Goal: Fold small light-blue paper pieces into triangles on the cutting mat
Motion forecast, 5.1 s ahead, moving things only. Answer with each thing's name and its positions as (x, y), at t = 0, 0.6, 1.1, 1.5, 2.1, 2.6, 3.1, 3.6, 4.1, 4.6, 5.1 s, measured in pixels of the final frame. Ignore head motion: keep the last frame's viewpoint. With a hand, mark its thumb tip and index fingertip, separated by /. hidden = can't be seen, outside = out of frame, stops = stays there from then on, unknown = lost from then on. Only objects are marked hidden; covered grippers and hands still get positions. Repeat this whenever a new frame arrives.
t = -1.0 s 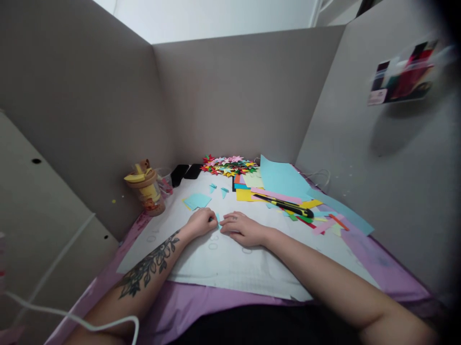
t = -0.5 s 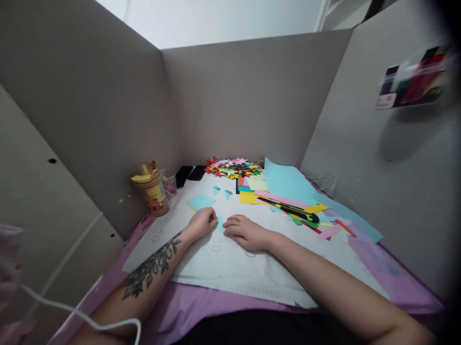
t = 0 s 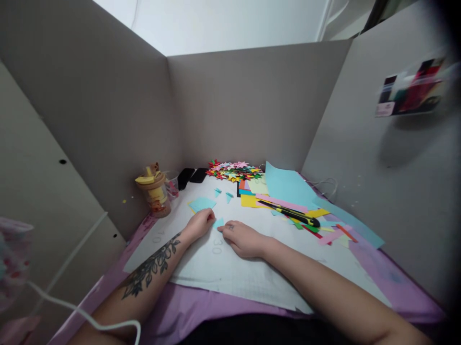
left hand: (213, 219)/(213, 221) (212, 220)/(213, 221) (211, 221)/(215, 223) (212, 218)/(215, 217) (224, 222)/(221, 229) (227, 225)/(224, 229) (224, 218)/(223, 222) (226, 227)/(228, 224) (226, 226)/(228, 227) (223, 223)/(222, 230) (224, 220)/(225, 225)
right hand: (230, 241)/(222, 240) (232, 245)/(224, 242) (234, 236)/(228, 236) (229, 238)/(219, 235) (236, 215)/(229, 213) (232, 220)/(234, 221) (230, 223)/(234, 224) (231, 225)/(233, 227) (230, 229)/(233, 229) (233, 226)/(233, 227) (231, 224)/(231, 225)

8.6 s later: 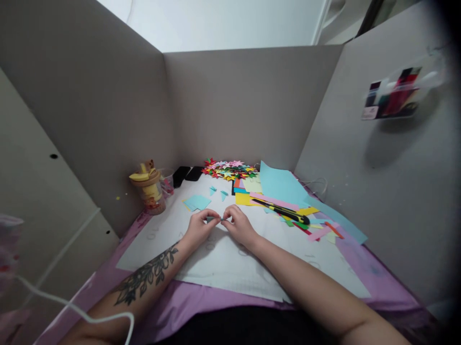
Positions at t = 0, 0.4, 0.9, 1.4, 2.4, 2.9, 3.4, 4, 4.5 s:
left hand: (218, 218)/(219, 218) (218, 218)/(219, 218) (218, 216)/(217, 216) (217, 216)/(217, 216) (219, 229)/(228, 227) (221, 230)/(230, 229) (222, 231)/(230, 230) (219, 219)/(220, 218) (214, 213)/(213, 213)

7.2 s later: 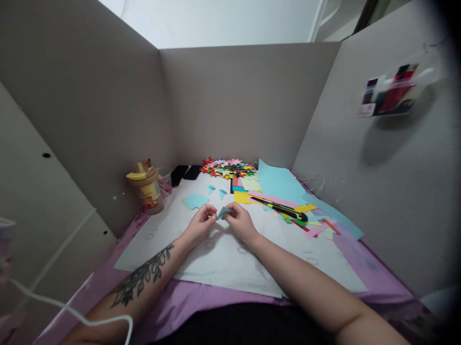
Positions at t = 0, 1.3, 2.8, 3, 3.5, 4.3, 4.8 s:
folded light-blue paper piece: (223, 212) (226, 211) (234, 206) (228, 210) (228, 215) (219, 204) (222, 217)
left hand: (218, 216)/(217, 213) (218, 217)/(216, 218) (217, 218)/(215, 214) (219, 219)/(219, 221) (218, 221)/(218, 225) (222, 221)/(218, 218) (218, 218)/(219, 215)
right hand: (224, 215)/(225, 213) (222, 216)/(227, 205) (228, 208)/(229, 209) (223, 213)/(225, 214) (232, 204)/(234, 205) (224, 210)/(227, 211) (227, 213)/(227, 212)

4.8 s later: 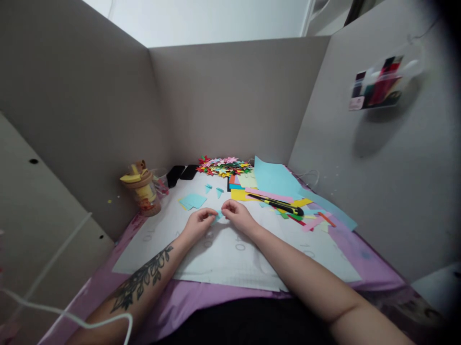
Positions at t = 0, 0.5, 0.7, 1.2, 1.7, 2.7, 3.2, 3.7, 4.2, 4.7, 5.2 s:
folded light-blue paper piece: (219, 216) (218, 213) (219, 210) (217, 208) (219, 208) (216, 218) (216, 219) (213, 213) (216, 212) (225, 206) (220, 214)
left hand: (215, 217)/(217, 213) (210, 219)/(218, 207) (211, 218)/(217, 208) (212, 214)/(215, 212) (213, 214)/(213, 214) (217, 217)/(214, 209) (217, 222)/(215, 211) (212, 213)/(206, 205) (215, 213)/(211, 206) (212, 213)/(210, 205) (215, 216)/(214, 211)
right hand: (224, 211)/(224, 210) (224, 211)/(222, 209) (224, 211)/(223, 209) (222, 213)/(222, 211) (224, 212)/(224, 211) (221, 216)/(225, 212) (219, 214)/(222, 206) (219, 213)/(224, 208) (221, 211)/(223, 206) (230, 205)/(235, 201) (225, 216)/(219, 207)

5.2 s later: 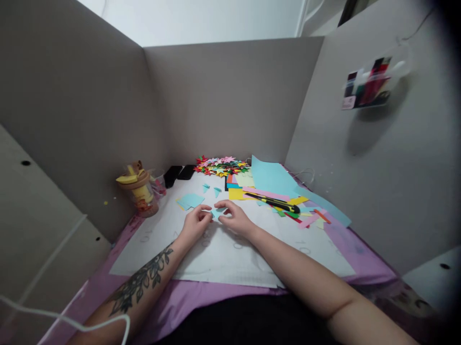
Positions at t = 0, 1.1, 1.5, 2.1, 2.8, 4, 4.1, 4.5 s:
left hand: (212, 215)/(211, 210) (213, 216)/(216, 212) (212, 214)/(213, 213) (212, 213)/(212, 212) (211, 211)/(209, 210) (216, 218)/(216, 218) stops
right hand: (222, 215)/(217, 206) (223, 214)/(216, 212) stops

